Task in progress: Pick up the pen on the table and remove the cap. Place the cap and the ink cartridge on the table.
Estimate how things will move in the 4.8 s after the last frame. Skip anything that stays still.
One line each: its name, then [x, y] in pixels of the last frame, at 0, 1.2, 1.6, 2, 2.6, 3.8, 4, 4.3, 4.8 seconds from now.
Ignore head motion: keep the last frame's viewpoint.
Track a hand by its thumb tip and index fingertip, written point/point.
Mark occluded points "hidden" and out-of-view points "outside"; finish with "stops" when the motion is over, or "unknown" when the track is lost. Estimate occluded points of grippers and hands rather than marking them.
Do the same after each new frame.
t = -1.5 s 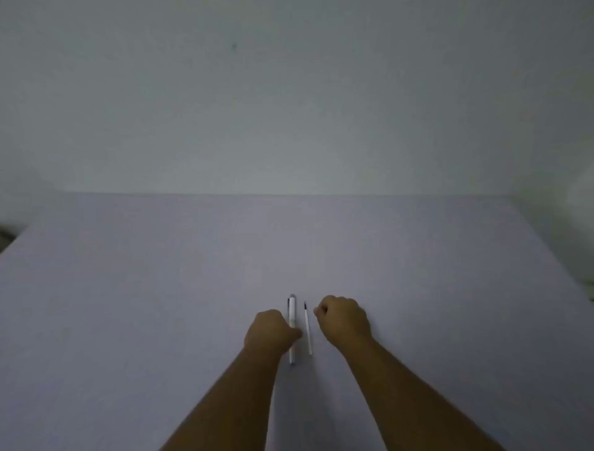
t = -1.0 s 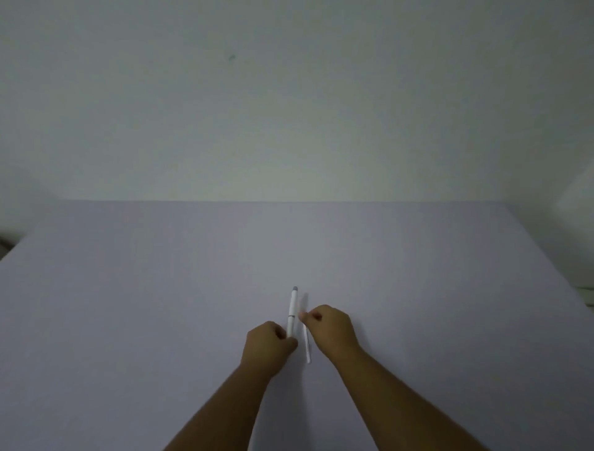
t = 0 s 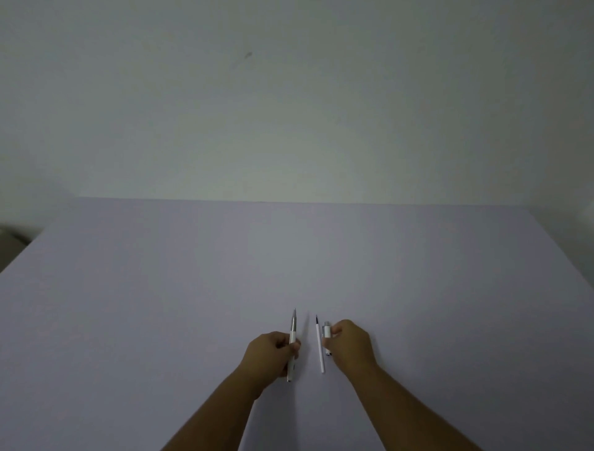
white pen barrel: [291, 356] [297, 332] [295, 330] [295, 327] [295, 323] [293, 322] [289, 323] [280, 319] [282, 334]
silver pen tip section: [294, 321] [317, 317] [312, 324] [313, 324] [319, 315] [327, 306] [327, 300] [349, 280] [339, 341]
left hand: [294, 341]/[297, 343] [298, 327]/[309, 337] [294, 324]/[301, 336] [294, 322]/[301, 332] [293, 318]/[300, 326] [296, 318]/[304, 325] [303, 314]/[304, 316] [293, 306]/[295, 312] [294, 322]/[295, 326]
right hand: [325, 338]/[331, 335] [309, 319]/[304, 315] [304, 318]/[308, 323] [307, 315]/[313, 321] [311, 320]/[310, 316] [322, 307]/[319, 297] [321, 299]/[324, 288] [344, 277]/[345, 273] [340, 339]/[338, 342]

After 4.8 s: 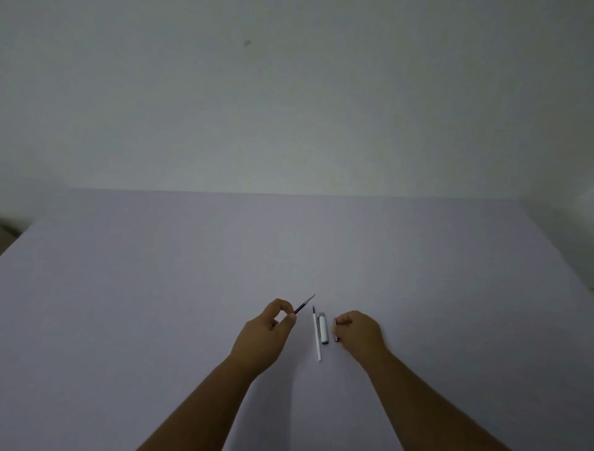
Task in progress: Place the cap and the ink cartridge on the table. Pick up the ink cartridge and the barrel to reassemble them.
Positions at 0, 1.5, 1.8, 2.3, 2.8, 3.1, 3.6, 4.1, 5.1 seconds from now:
white pen barrel: [281, 323] [295, 320] [294, 320] [290, 318] [291, 315] [286, 315] [281, 317] [282, 322] [303, 323]
white ink cartridge: [316, 334] [316, 334] [316, 334] [316, 334] [316, 334] [319, 339] [319, 337] [311, 303] [315, 314]
clear ink cartridge with dark tip: [302, 306] [344, 334] [338, 334] [342, 334] [342, 342] stops
left hand: [293, 311]/[294, 316] [294, 318]/[302, 318] [293, 320]/[301, 319] [290, 318]/[298, 317] [291, 315]/[298, 316] [288, 313]/[292, 311] [284, 317]/[287, 313] [285, 321]/[288, 318] [314, 313]/[318, 318]
right hand: [337, 329]/[335, 331] [335, 321]/[342, 328] [334, 320]/[339, 327] [338, 317]/[341, 324] [333, 302]/[334, 308] [311, 302]/[323, 304] [313, 305]/[319, 312] [320, 275]/[318, 288] [326, 302]/[325, 310]

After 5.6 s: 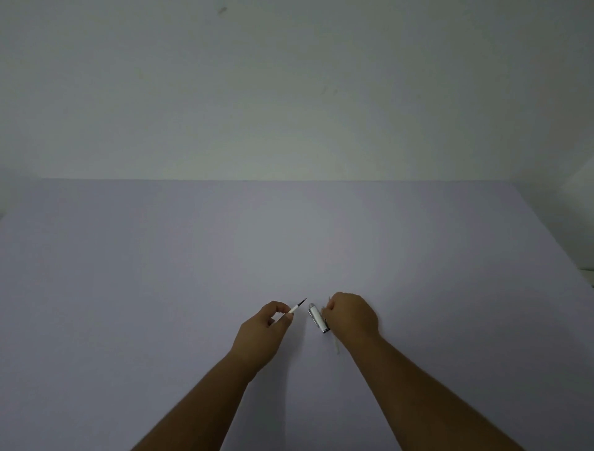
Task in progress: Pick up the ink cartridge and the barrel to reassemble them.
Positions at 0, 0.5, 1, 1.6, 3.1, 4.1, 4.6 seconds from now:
white pen barrel: [280, 320] [281, 318] [282, 321] [286, 323] [292, 315] [307, 301] [308, 295]
silver pen tip section: [324, 306] [324, 293] [313, 299] [320, 300] [309, 312] [328, 300] [327, 294]
left hand: [290, 308]/[293, 315] [292, 308]/[294, 314] [292, 308]/[295, 316] [295, 311]/[299, 317] [302, 311]/[300, 311] [317, 301]/[316, 297] [320, 295]/[318, 288]
right hand: [327, 304]/[331, 309] [325, 282]/[320, 291] [320, 291]/[314, 293] [328, 291]/[323, 292] [306, 302]/[307, 307] [325, 290]/[327, 304] [324, 286]/[321, 287]

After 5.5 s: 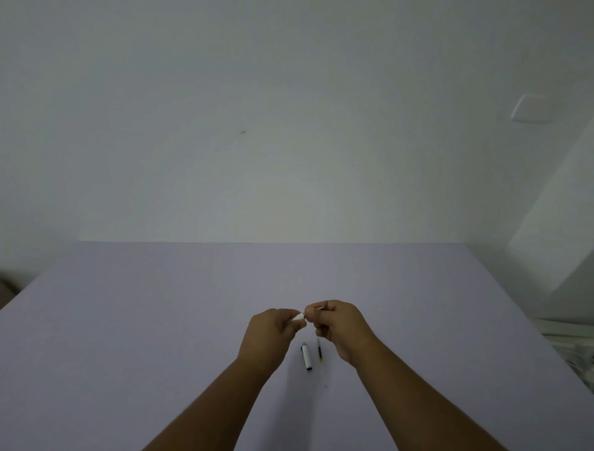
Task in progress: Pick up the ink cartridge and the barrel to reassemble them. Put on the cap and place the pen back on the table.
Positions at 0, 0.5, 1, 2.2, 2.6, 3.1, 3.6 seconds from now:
white pen barrel: [297, 318] [273, 342] [272, 349] [288, 357] [300, 375] stops
white pen cap with clip: [306, 356] [306, 356] [295, 338] [289, 318] [295, 340] [301, 341] [302, 341]
silver pen tip section: [314, 312] [282, 313] [275, 316] hidden hidden hidden hidden
left hand: [302, 316]/[304, 321] [278, 340]/[286, 329] [272, 343]/[282, 338] [289, 352]/[296, 346] [299, 368]/[298, 364] [304, 367]/[301, 368] [303, 366]/[299, 370]
right hand: [306, 311]/[304, 312] [314, 332]/[313, 337] [295, 330]/[296, 333] [312, 311]/[309, 320] [325, 365]/[322, 360] [320, 370]/[316, 365] [317, 368]/[316, 364]

